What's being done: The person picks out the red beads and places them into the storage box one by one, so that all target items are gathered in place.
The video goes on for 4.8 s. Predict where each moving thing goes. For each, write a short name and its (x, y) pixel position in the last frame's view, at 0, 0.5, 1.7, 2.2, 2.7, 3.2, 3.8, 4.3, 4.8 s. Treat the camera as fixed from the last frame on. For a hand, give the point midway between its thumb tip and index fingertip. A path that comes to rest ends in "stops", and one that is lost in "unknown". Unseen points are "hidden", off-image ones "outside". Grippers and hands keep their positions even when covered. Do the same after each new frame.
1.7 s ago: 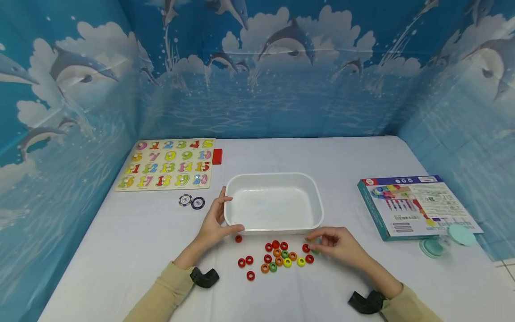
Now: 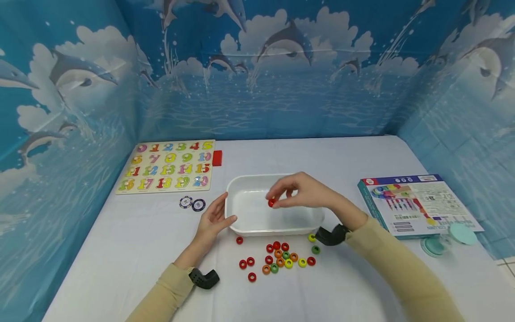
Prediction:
red ring bead: (272, 202) (243, 202) stops
red ring bead: (285, 247) (285, 247) (285, 247) (285, 247) (285, 247) (284, 246) (276, 206) (249, 197) (248, 202)
right hand: (280, 203) (249, 201) (297, 238) (296, 245) (294, 246) (293, 247) (285, 206) (257, 195) (256, 201)

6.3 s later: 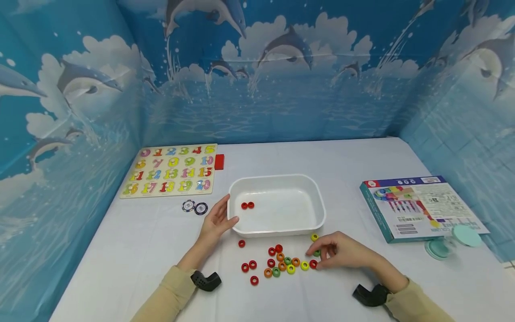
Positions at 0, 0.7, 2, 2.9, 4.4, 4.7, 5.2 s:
red ring bead: (313, 264) (313, 261) (258, 204) stops
red ring bead: (278, 249) (278, 249) (278, 249) (278, 249) (284, 251) (283, 224) (260, 193)
right hand: (321, 260) (322, 260) (265, 203) (294, 233) (289, 254) (288, 226) (266, 193)

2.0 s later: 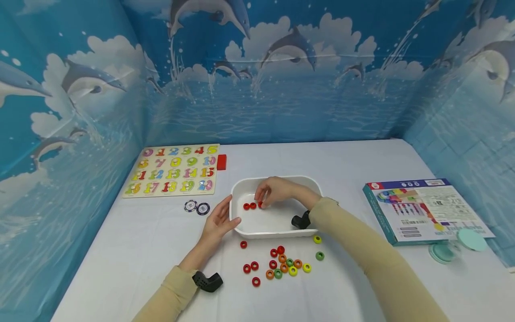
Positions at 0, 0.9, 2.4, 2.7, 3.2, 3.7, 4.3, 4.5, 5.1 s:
red ring bead: (281, 250) (281, 250) (286, 253) (286, 225) (262, 194) (266, 203) stops
right hand: (267, 204) (297, 235) (292, 255) (291, 227) (269, 194) (272, 203) (279, 218) (284, 242) (283, 250)

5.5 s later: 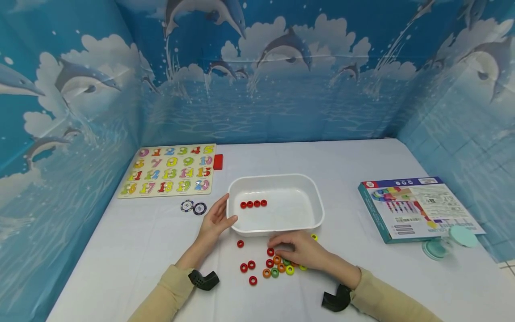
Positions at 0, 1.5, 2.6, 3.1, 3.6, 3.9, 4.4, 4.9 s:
red ring bead: (270, 251) (272, 202) hidden (271, 203) stops
red ring bead: (240, 243) (240, 243) (240, 243) (240, 243) (238, 248) (242, 253) (251, 212) (244, 208)
right hand: (280, 251) (279, 201) (268, 223) (245, 250) (244, 252) (248, 255) (257, 214) (250, 207)

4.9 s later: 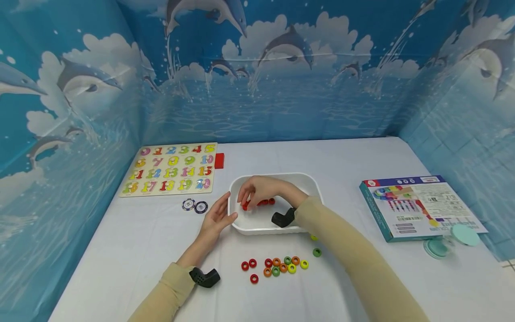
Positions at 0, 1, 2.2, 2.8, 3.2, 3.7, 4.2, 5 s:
red ring bead: (254, 278) (254, 278) (254, 277) (263, 218) (253, 202) (252, 210) stops
right hand: (251, 206) (265, 219) (261, 280) (269, 221) (261, 201) (259, 210) (260, 202) (259, 262)

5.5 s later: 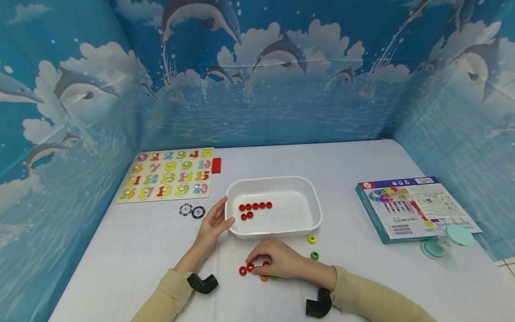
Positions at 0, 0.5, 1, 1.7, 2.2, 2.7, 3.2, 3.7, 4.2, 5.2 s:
red ring bead: (250, 267) (265, 244) (257, 198) (256, 215) stops
red ring bead: (242, 270) (242, 270) (242, 270) (242, 270) (242, 270) (242, 270) (243, 270) (249, 272) (263, 209) (263, 214)
right hand: (257, 268) (272, 245) (265, 198) (262, 214) (264, 204) (261, 264) (248, 271) (256, 275) (268, 212) (269, 214)

